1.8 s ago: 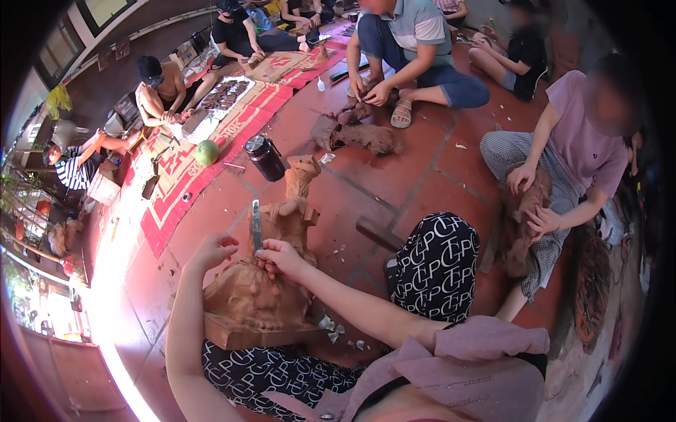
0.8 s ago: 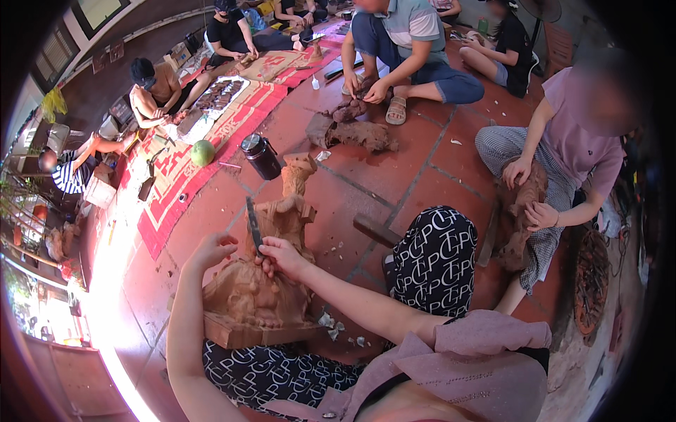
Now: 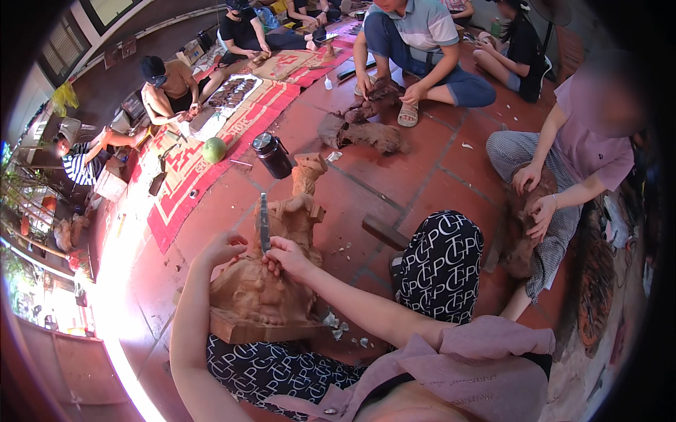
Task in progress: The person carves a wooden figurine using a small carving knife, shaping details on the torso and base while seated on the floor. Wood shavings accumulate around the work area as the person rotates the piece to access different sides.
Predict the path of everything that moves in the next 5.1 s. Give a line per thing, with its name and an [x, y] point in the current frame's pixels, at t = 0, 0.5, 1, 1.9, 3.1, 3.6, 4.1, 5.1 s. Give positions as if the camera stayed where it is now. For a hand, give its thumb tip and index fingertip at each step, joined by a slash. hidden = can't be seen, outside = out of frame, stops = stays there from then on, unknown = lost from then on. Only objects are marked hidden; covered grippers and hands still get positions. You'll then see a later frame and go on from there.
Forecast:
flat metal carving knife: [264, 225] [266, 221] [248, 222] hidden [247, 262] [248, 249] [250, 257] [253, 253]
left hand: [245, 249]/[245, 246] [244, 252]/[245, 249] [237, 253]/[236, 248] [247, 258]/[249, 256] [255, 260]/[256, 249] [258, 252]/[259, 248] stops
right hand: [266, 251]/[262, 248] [269, 250]/[266, 247] [268, 245]/[260, 247] [259, 259]/[251, 255] [260, 267]/[260, 246] [261, 264]/[261, 242] [260, 274]/[260, 249] [263, 272]/[263, 244]

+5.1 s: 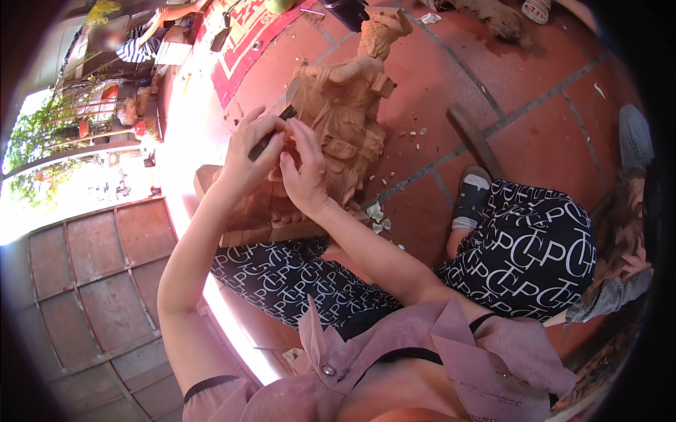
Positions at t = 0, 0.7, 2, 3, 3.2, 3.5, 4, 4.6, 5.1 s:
flat metal carving knife: [271, 134] [272, 129] [273, 117] [261, 132] [268, 117] [269, 125] [258, 149] [271, 145] [273, 148]
left hand: [282, 131]/[284, 131] [281, 132]/[281, 131] [283, 120]/[288, 122] [271, 133]/[276, 132] [280, 118]/[285, 114] [281, 123]/[287, 122] [269, 153]/[275, 142] [277, 146]/[285, 139] [279, 153]/[284, 142]
right hand: [289, 154]/[294, 120] [289, 153]/[293, 122] [292, 144]/[293, 112] [285, 150]/[282, 121] [291, 136]/[292, 105] [295, 134]/[291, 113] [334, 111]/[329, 103] [332, 115]/[328, 107] [301, 137]/[295, 125]

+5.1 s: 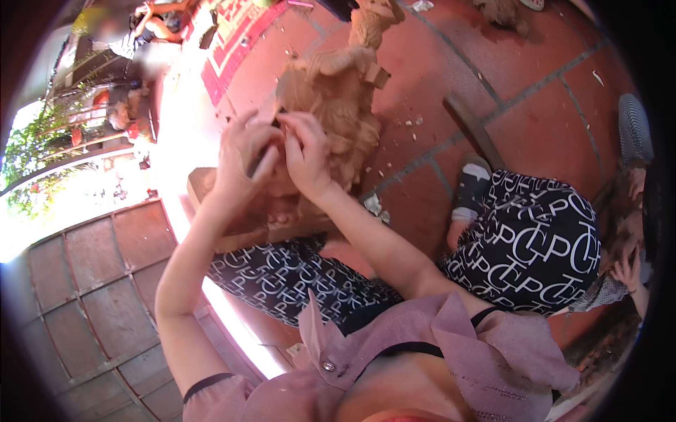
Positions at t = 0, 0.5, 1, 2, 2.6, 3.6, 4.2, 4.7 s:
flat metal carving knife: [265, 146] [259, 147] [258, 135] [259, 135] [242, 153] [257, 136] [253, 140] [246, 141]
left hand: [271, 150]/[276, 139] [269, 146]/[272, 141] [265, 142]/[268, 138] [265, 141]/[267, 138] [259, 154]/[257, 149] [261, 136]/[266, 131] [260, 141]/[266, 134] [253, 142]/[261, 136]
right hand: [294, 133]/[286, 120] [282, 146]/[276, 123] [272, 150]/[274, 120] [272, 156]/[273, 122] [262, 168]/[263, 131] [265, 165]/[278, 123] [264, 170]/[278, 125] [262, 173]/[274, 128]

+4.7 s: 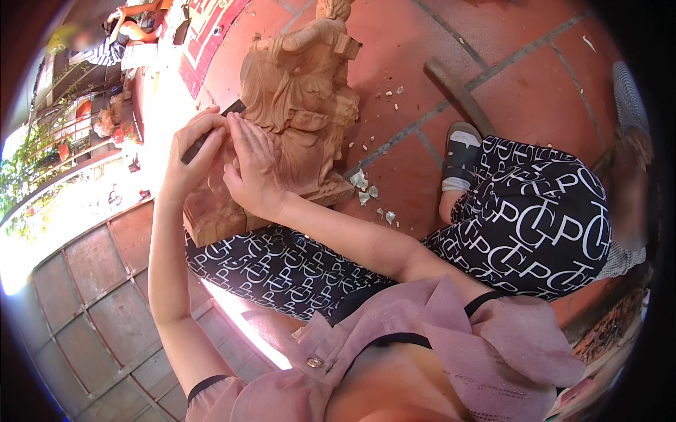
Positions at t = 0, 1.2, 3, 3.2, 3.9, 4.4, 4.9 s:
flat metal carving knife: [211, 132] [223, 117] [226, 113] [223, 120] [203, 148] [371, 62] [334, 81]
left hand: [218, 132]/[226, 124] [231, 118]/[237, 112] [232, 113]/[238, 105] [232, 116]/[238, 108] [215, 148]/[221, 141] [255, 107]/[257, 96] [263, 99]/[270, 88]
right hand: [233, 161]/[238, 113] [231, 151]/[247, 100] [238, 143]/[248, 91] [237, 147]/[246, 97] [230, 146]/[222, 128] [334, 66]/[337, 59] [302, 86]/[305, 75]

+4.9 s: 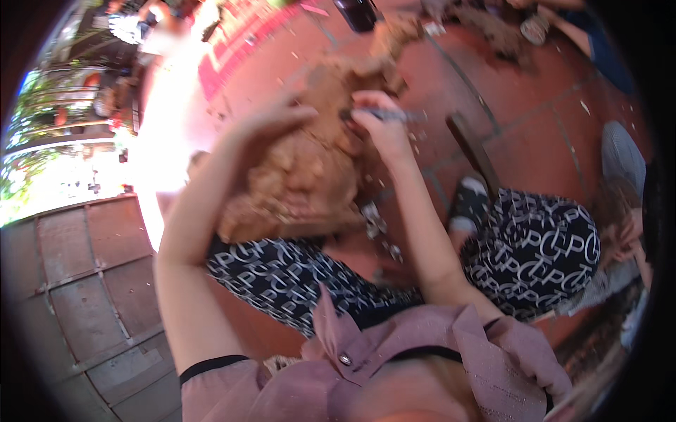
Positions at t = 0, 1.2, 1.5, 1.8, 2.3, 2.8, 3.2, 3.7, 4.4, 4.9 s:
carved wooden figurine: [320, 142] [313, 147] [314, 146] [314, 147] [310, 145] [309, 145] [312, 145] [326, 131] [322, 124] [316, 131]
flat metal carving knife: [383, 115] [374, 122] [369, 121] [376, 115] [361, 112] [360, 108] [381, 102] [402, 97] [393, 96] [422, 103]
left hand: [314, 114]/[318, 106] [307, 108]/[296, 116] [308, 109]/[299, 115] [308, 109]/[301, 115] [304, 111]/[302, 112] [302, 111]/[302, 108] [305, 112]/[305, 111] [308, 115]/[307, 106] [311, 107]/[302, 76] [305, 99]/[288, 81]
right hand: [354, 112]/[357, 102] [351, 121]/[357, 116] [344, 126]/[349, 120] [350, 118]/[353, 112] [340, 115]/[343, 107] [341, 113]/[344, 110] [359, 103]/[366, 101] [374, 93]/[381, 86] [379, 84]/[374, 99] [413, 94]/[409, 100]

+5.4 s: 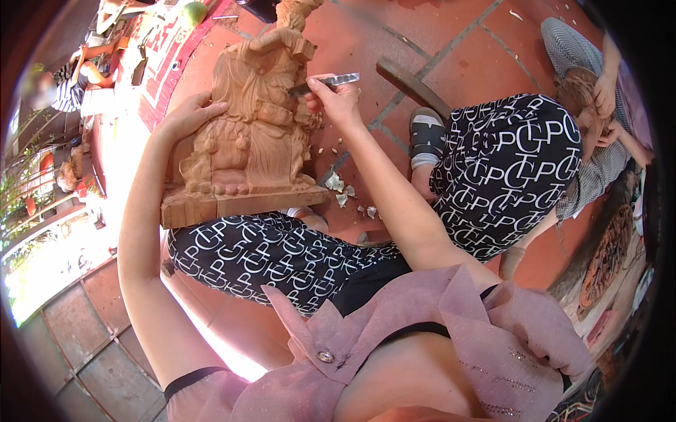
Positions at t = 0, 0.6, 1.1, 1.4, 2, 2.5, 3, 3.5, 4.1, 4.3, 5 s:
flat metal carving knife: [324, 83] [301, 95] [295, 99] [299, 100] [292, 103] [298, 90] [290, 74] [300, 88] [286, 78] [284, 79] [303, 87]
right hand: [311, 80]/[309, 82] [288, 95]/[295, 92] [290, 100]/[286, 100] [292, 97]/[287, 102] [281, 97]/[277, 101] [285, 91]/[282, 85] [281, 67]/[275, 74] [288, 83]/[284, 82] [277, 76]/[274, 70] [274, 80]/[273, 72] [292, 82]/[290, 81]

